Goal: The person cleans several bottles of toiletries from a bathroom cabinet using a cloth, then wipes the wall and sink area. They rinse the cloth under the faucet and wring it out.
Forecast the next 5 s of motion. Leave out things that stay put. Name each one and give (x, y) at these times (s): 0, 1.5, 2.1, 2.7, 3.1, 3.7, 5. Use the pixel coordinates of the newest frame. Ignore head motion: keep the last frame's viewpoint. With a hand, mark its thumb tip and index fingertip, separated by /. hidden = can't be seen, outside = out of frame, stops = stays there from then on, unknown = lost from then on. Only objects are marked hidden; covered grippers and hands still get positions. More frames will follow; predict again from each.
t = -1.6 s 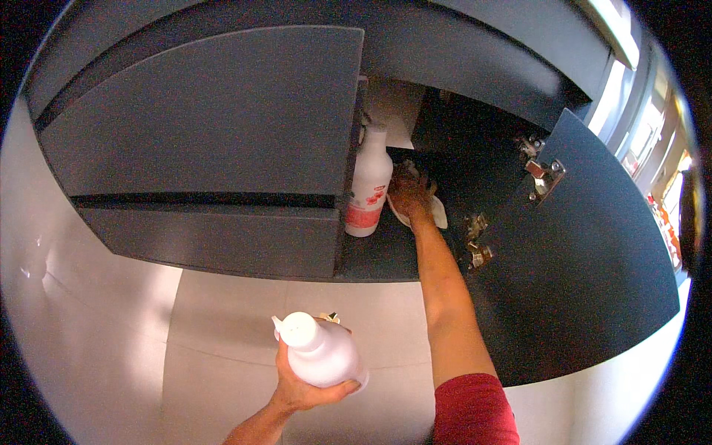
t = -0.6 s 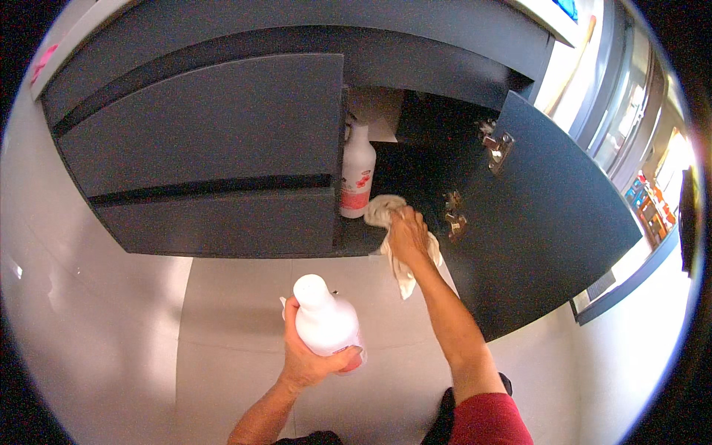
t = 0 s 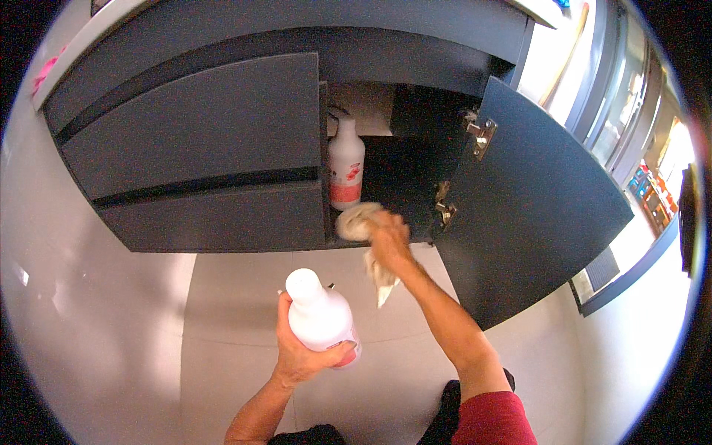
white bottle with pink label: (323, 320) (389, 201) (417, 164) stops
white bottle with pink label: (346, 166) (346, 166) (346, 166) (346, 166) (354, 166) (377, 219) (345, 302)
cream cleaning cloth: (369, 239) (411, 360) (408, 366) (404, 365) (403, 363) (420, 303) (348, 290)
left hand: (349, 344)/(308, 293) (414, 217)/(378, 178) (432, 175)/(407, 142) (390, 172)/(357, 149) (370, 160)/(341, 132) (406, 234)/(356, 198) (361, 318)/(330, 278)
right hand: (373, 234)/(368, 224) (413, 363)/(394, 355) (420, 370)/(405, 359) (418, 372)/(397, 361) (418, 372)/(401, 360) (426, 319)/(436, 289) (332, 267)/(327, 259)

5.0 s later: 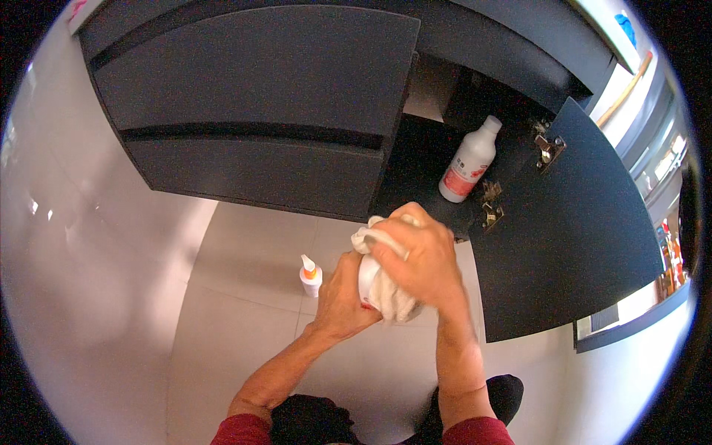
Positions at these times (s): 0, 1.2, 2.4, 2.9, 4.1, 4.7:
white bottle with pink label: (376, 283) (331, 277) (353, 303) (317, 281) (321, 311) (305, 280)
cream cleaning cloth: (389, 273) (371, 302) (367, 254) (350, 273) (350, 288) (342, 313)
left hand: (387, 302)/(367, 254) (361, 305)/(313, 246) (377, 329)/(326, 265) (328, 303)/(293, 256) (341, 339)/(309, 265) (273, 290)/(288, 258)
right hand: (378, 244)/(374, 235) (359, 313)/(380, 288) (347, 283)/(338, 238) (334, 279)/(347, 242) (329, 282)/(322, 248) (318, 333)/(335, 299)

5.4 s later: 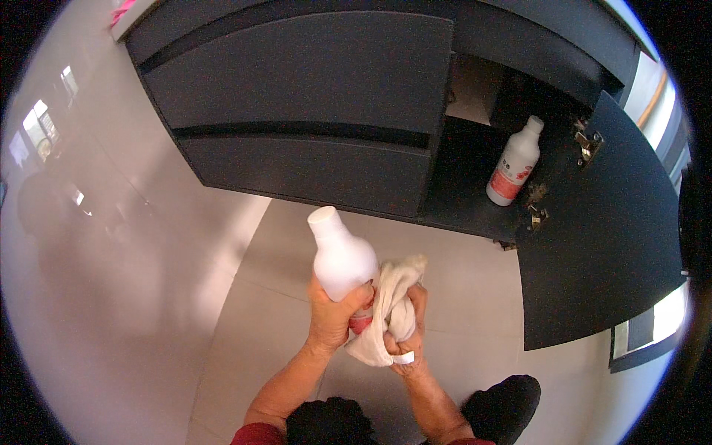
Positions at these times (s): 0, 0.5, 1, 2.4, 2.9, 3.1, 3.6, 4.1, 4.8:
white bottle with pink label: (346, 268) (361, 284) (331, 279) (342, 280) (346, 288) (350, 290) (374, 293) (347, 293) (331, 282)
cream cleaning cloth: (389, 309) (404, 268) (366, 349) (460, 168) (460, 165) (457, 174) (443, 222) (452, 179) (475, 157)
left hand: (371, 288)/(349, 256) (387, 316)/(358, 254) (360, 306)/(324, 256) (367, 308)/(335, 251) (368, 316)/(341, 259) (372, 316)/(342, 261) (398, 323)/(368, 267) (370, 320)/(343, 268) (352, 307)/(328, 261)
right hand: (371, 325)/(399, 283) (372, 294)/(383, 251) (374, 307)/(368, 298) (440, 153)/(464, 145) (432, 161)/(440, 146) (433, 171)/(436, 154) (445, 221)/(435, 209) (435, 199)/(435, 178) (457, 152)/(472, 140)

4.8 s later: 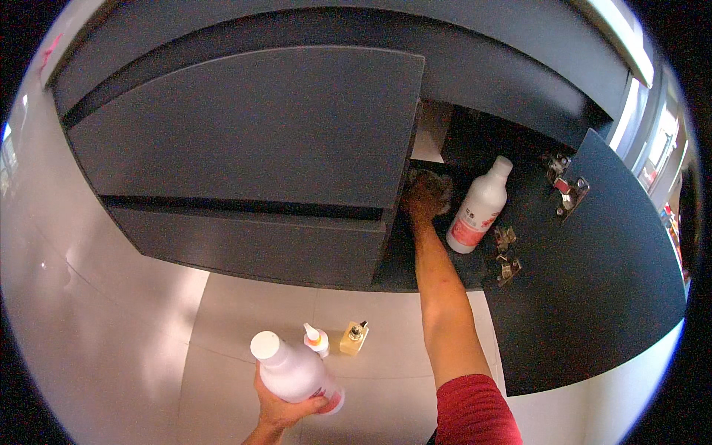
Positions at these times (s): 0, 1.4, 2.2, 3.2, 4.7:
white bottle with pink label: (296, 375) (372, 393) (434, 209) (440, 199) (440, 199)
cream cleaning cloth: (428, 191) (402, 259) (418, 394) (420, 405) (404, 379)
white pump bottle with orange collar: (316, 342) (316, 342) (316, 342) (316, 342) (315, 357)
left hand: (324, 398)/(287, 351) (402, 410)/(359, 363) (458, 215)/(424, 183) (451, 282)/(459, 270) (336, 361)/(315, 346)
right hand: (407, 189)/(423, 173) (399, 286)/(383, 268) (427, 405)/(403, 398) (425, 416)/(406, 411) (414, 392)/(404, 370)

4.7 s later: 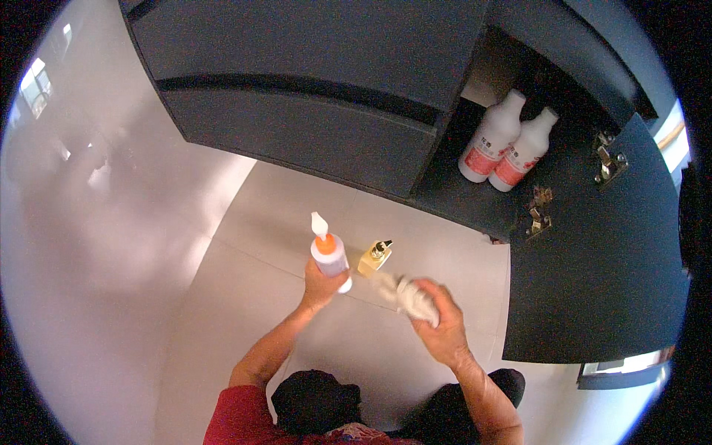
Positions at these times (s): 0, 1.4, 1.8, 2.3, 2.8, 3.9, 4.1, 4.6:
cream cleaning cloth: (409, 298) (409, 257) (431, 267) (411, 281) (396, 285) (401, 290) (399, 284) (350, 315)
white pump bottle with orange collar: (330, 258) (382, 306) (367, 303) (378, 323) (352, 310) (360, 314) (361, 322) (296, 285)
left hand: (348, 271)/(333, 250) (391, 338)/(388, 286) (381, 335)/(373, 284) (382, 348)/(384, 305) (372, 332)/(361, 282) (378, 342)/(369, 291) (365, 336)/(370, 293) (295, 295)/(290, 269)
right hand: (413, 317)/(413, 287) (409, 266)/(405, 247) (441, 267)/(435, 246) (425, 280)/(412, 265) (380, 299)/(395, 269) (394, 286)/(383, 275) (392, 282)/(381, 273) (339, 316)/(339, 299)

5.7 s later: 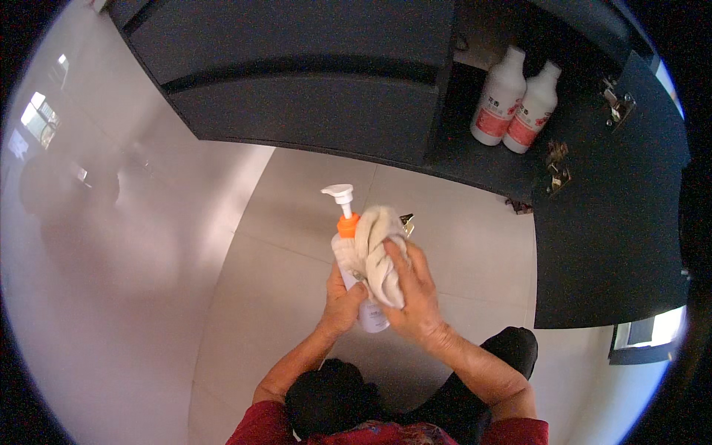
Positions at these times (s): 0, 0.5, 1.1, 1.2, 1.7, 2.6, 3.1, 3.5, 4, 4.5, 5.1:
cream cleaning cloth: (376, 254) (351, 350) (381, 347) (384, 346) (393, 342) (414, 322) (441, 244) (444, 238) (440, 237) (425, 269) (444, 253)
white pump bottle with orange collar: (358, 273) (343, 244) (475, 99) (471, 89) (475, 91) stops
amber square pump bottle: (405, 229) (405, 229) (405, 229) (405, 229) (402, 229) (396, 229) (419, 258) (423, 264) (420, 258) (393, 238) (415, 222)
left hand: (368, 275)/(354, 244) (349, 264)/(350, 228) (485, 122)/(454, 92) (482, 113)/(450, 84) (485, 136)/(453, 102) (406, 242)/(393, 230) (435, 274)/(417, 245) (432, 282)/(418, 251) (427, 272)/(409, 243) (388, 240)/(367, 221) (410, 249)/(361, 201)
right hand: (377, 293)/(386, 245) (364, 362)/(359, 336) (399, 363)/(380, 339) (404, 360)/(384, 338) (411, 352)/(394, 335) (432, 334)/(421, 311) (440, 248)/(449, 224) (441, 235)/(437, 229) (440, 239)/(435, 231) (432, 260)/(422, 245) (436, 257)/(431, 227)

